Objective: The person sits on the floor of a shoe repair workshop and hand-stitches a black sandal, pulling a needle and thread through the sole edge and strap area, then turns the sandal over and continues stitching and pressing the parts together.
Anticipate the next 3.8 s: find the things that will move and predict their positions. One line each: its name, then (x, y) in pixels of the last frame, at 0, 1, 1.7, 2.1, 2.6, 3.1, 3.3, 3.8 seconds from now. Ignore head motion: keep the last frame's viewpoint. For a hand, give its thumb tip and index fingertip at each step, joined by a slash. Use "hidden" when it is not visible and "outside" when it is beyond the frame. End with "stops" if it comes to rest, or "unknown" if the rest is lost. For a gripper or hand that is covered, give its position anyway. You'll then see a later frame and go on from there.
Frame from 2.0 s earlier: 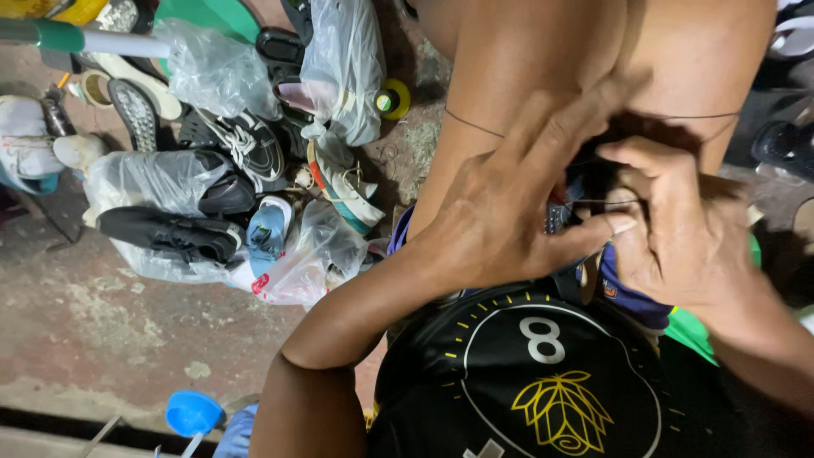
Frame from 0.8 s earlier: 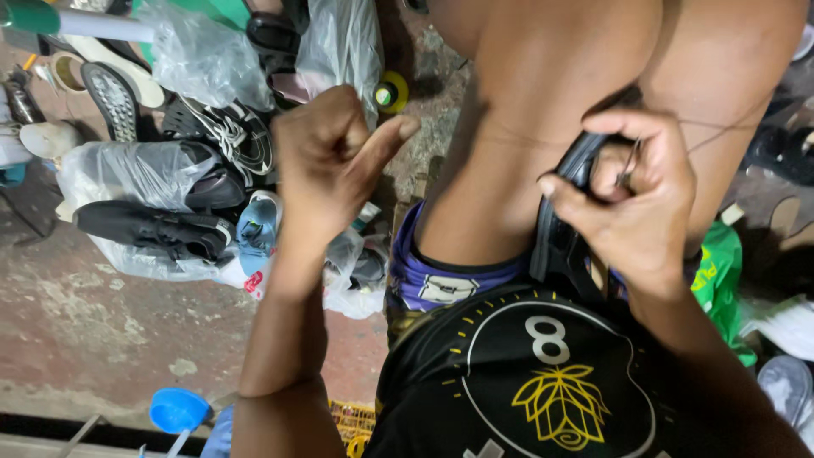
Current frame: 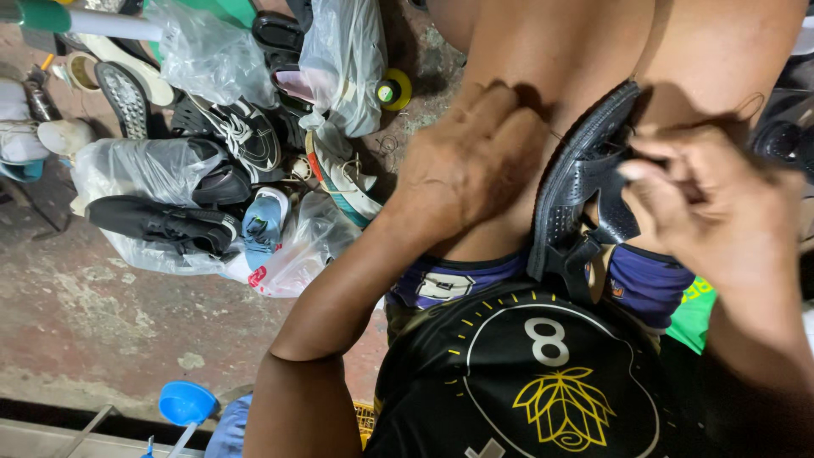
black sandal: (585, 188) (585, 188) (584, 189) (580, 189) (587, 192) (587, 192) (605, 193) (613, 215)
stitching awl with brass-colored handle: hidden hidden (740, 185) (734, 147) (764, 129) (747, 184) (793, 177) (717, 187)
black thread: (555, 134) (656, 133) (658, 155) (662, 167) (698, 147) (501, 81) stops
left hand: (532, 136)/(527, 129) (550, 163)/(555, 123) (562, 156)/(559, 122) (577, 174)/(539, 143) (570, 167)/(537, 149) (559, 165)/(514, 86) (597, 209)/(577, 114) (578, 181)/(582, 85)
right hand: (646, 180)/(657, 159) (657, 176)/(672, 148) (743, 159)/(715, 177) (700, 155)/(677, 177) (734, 129)/(699, 157) outside/(785, 120) outside (735, 205)/(734, 179)

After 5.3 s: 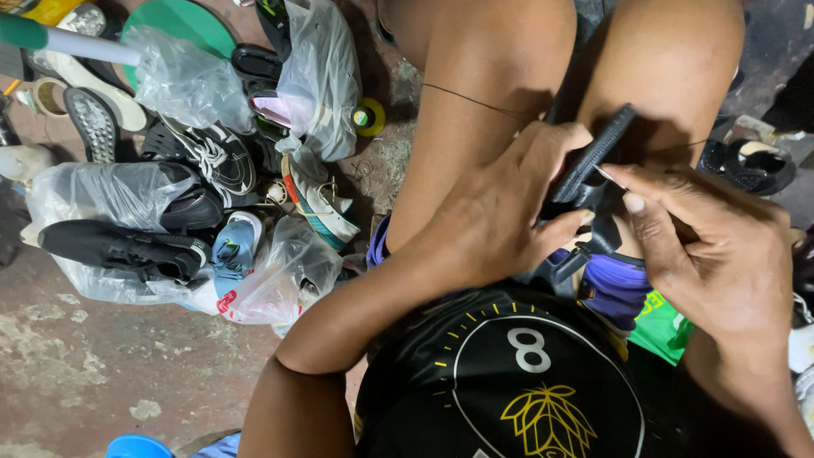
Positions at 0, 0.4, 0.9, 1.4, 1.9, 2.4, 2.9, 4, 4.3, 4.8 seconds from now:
black sandal: (585, 197) (577, 203) (572, 202) (568, 209) (555, 207) (555, 213) (558, 216) (569, 210) (570, 209) (561, 205)
stitching awl with brass-colored handle: (616, 181) (610, 172) (659, 194) (606, 178) (619, 182) (614, 188) (619, 188) (593, 165) (597, 160) (581, 159)
black thread: (477, 100) (477, 100) (477, 100) (477, 100) (477, 100) (477, 100) (477, 100) (508, 128) (482, 127) (531, 161)
left hand: (586, 211)/(576, 132) (580, 192)/(562, 152) (580, 190)/(567, 148) (565, 196)/(571, 148) (552, 200)/(554, 162) (553, 205)/(553, 168) (555, 205)/(555, 168) (497, 177)/(492, 169) (553, 173)/(539, 164) (517, 140)/(515, 141)
right hand: (633, 196)/(620, 162) (642, 184)/(614, 153) (621, 173)/(602, 159) (610, 180)/(601, 171) (581, 171)/(596, 171) (578, 183)/(597, 179) (583, 185)/(605, 180) (614, 183)/(607, 173) (618, 177)/(611, 167) (594, 168)/(591, 159)

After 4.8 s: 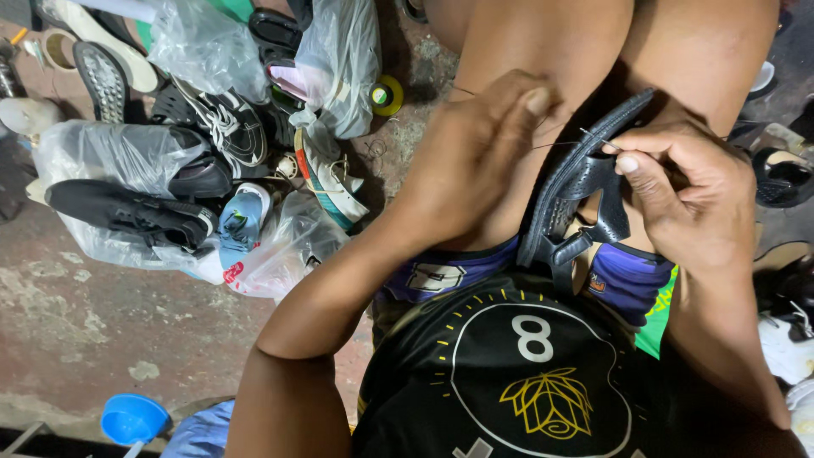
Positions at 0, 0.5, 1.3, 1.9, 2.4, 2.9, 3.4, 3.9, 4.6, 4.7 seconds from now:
black sandal: (582, 188) (577, 191) (579, 184) (589, 186) (594, 190) (598, 187) (609, 211) (608, 205) (594, 199) (597, 198)
stitching awl with brass-colored handle: (608, 144) (605, 146) (610, 149) (613, 152) (629, 148) (699, 174) (684, 174) (680, 162) (716, 159) (751, 155)
black thread: (553, 144) (498, 111) (485, 111) hidden hidden (638, 144) (654, 155) (646, 141) (636, 157) (652, 160)
left hand: (552, 117)/(548, 119) (565, 147)/(565, 88) (569, 149)/(568, 102) (614, 119)/(601, 74) (618, 116)/(613, 61) (622, 107)/(611, 67) (637, 169)/(669, 121) (609, 154)/(648, 121) (577, 146)/(623, 69) (600, 167)/(657, 63)
right hand: (621, 153)/(618, 144) (611, 148)/(614, 146) (597, 141)/(641, 166) (626, 166)/(622, 157) (638, 167)/(651, 159) (732, 179)/(702, 202) (715, 189)/(686, 206) (695, 173)/(678, 191) (669, 170)/(676, 165) (712, 161)/(706, 173)

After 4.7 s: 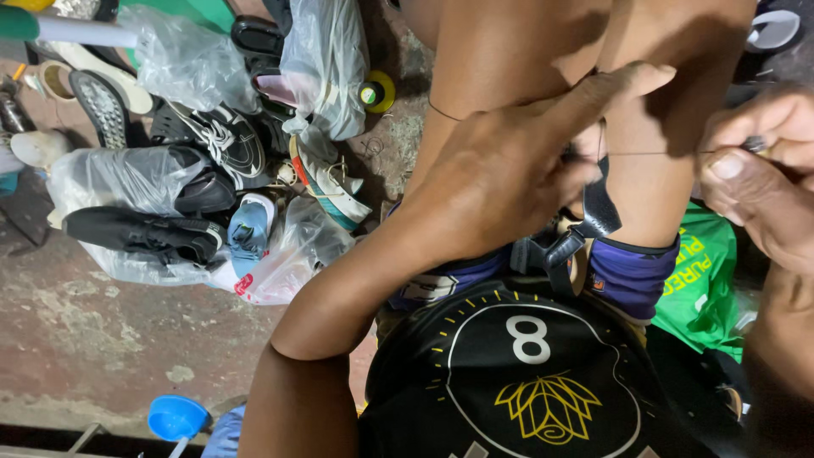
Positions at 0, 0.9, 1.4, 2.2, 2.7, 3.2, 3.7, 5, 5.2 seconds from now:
black sandal: (579, 204) (583, 188) (562, 185) (539, 190) (549, 192) (565, 188) stops
stitching awl with brass-colored handle: (753, 144) hidden hidden (593, 156) (597, 161) (661, 178) (743, 153) (766, 184) (758, 184)
black thread: (642, 154) (644, 106) (702, 86) (655, 96) (508, 124) (567, 137) (628, 149) (481, 77) (481, 77)
left hand: (582, 168)/(632, 55) (591, 189)/(583, 28) (524, 162)/(551, 63) (517, 147)/(492, 117) (444, 120)/(420, 67) (542, 143)/(525, 131) (525, 131)/(515, 129) (427, 23)/outside (547, 125)/(523, 69)
right hand: (709, 152)/(704, 165) (765, 144)/(717, 125) (647, 147)/(642, 116) (519, 172)/(571, 114) (520, 178)/(573, 117) (582, 189)/(626, 116) (681, 162)/(681, 179) (753, 138)/(737, 139) (763, 141)/(752, 135)

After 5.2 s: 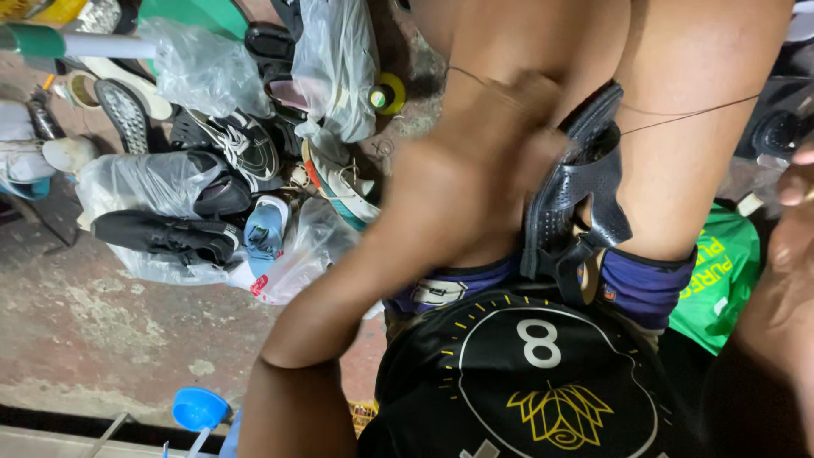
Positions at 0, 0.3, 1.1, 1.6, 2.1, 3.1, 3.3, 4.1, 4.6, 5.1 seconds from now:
black sandal: (580, 188) (606, 198) (651, 239) (631, 226) (632, 214) (610, 218) (615, 216) (623, 219) (622, 221) (631, 227)
stitching awl with brass-colored handle: (780, 186) (765, 188) (713, 196) (676, 184) (672, 179) (651, 170) (652, 172) (663, 182) (656, 185) (674, 195)
left hand: (555, 132)/(530, 77) (615, 169)/(596, 106) (650, 195)/(668, 123) (638, 199)/(648, 121) (627, 209)/(608, 140) (614, 207)/(603, 153) (615, 208)/(591, 155) (623, 225)/(620, 157) (624, 223)/(623, 166) (646, 226)/(621, 189)
right hand: (787, 139)/(775, 133) (767, 165)/(765, 148) (731, 216)/(733, 187) (701, 196)/(691, 163) (690, 198)/(683, 161) (679, 176)/(664, 157) (676, 181)/(662, 160) (678, 182)/(684, 180) (670, 184)/(680, 191) (688, 213)/(679, 194)

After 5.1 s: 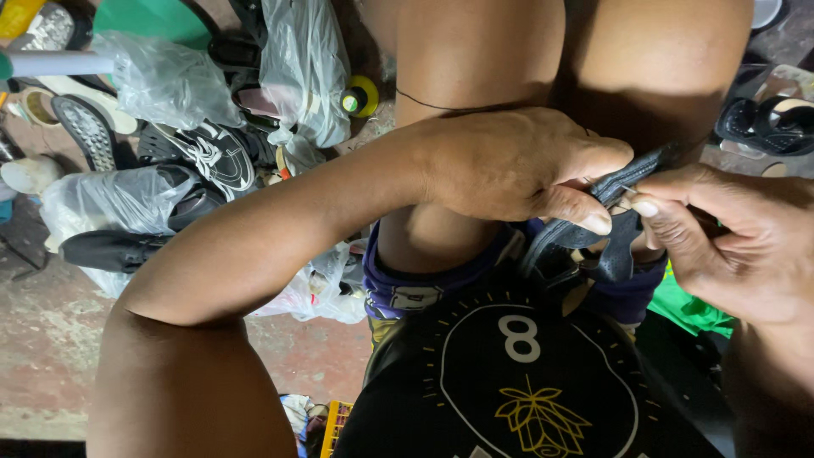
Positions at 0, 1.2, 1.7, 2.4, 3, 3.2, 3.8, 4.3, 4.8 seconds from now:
black sandal: (595, 226) (593, 222) (566, 212) (535, 206) (517, 204) (518, 204) (524, 205) (543, 204) (537, 220)
stitching awl with brass-colored handle: (633, 193) (629, 194) (609, 161) (551, 151) (539, 157) (539, 158) (536, 150) (571, 144) (599, 138)
black thread: (439, 107) (439, 107) (439, 107) (435, 119) (499, 145) (507, 147) (422, 129) (431, 124) (440, 105)
left hand: (605, 228)/(583, 191) (586, 214)/(548, 179) (545, 192)/(532, 167) (503, 161)/(501, 113) (500, 151)/(486, 129) (500, 146)/(485, 123) (496, 162)/(474, 137) (522, 157)/(497, 145) (550, 158)/(557, 84)
right hand: (647, 210)/(638, 192) (654, 193)/(647, 187) (620, 174)/(606, 163) (562, 157)/(560, 148) (546, 159)/(555, 161) (541, 162)/(553, 161) (547, 162)/(571, 162) (564, 156)/(622, 184) (619, 165)/(606, 161)

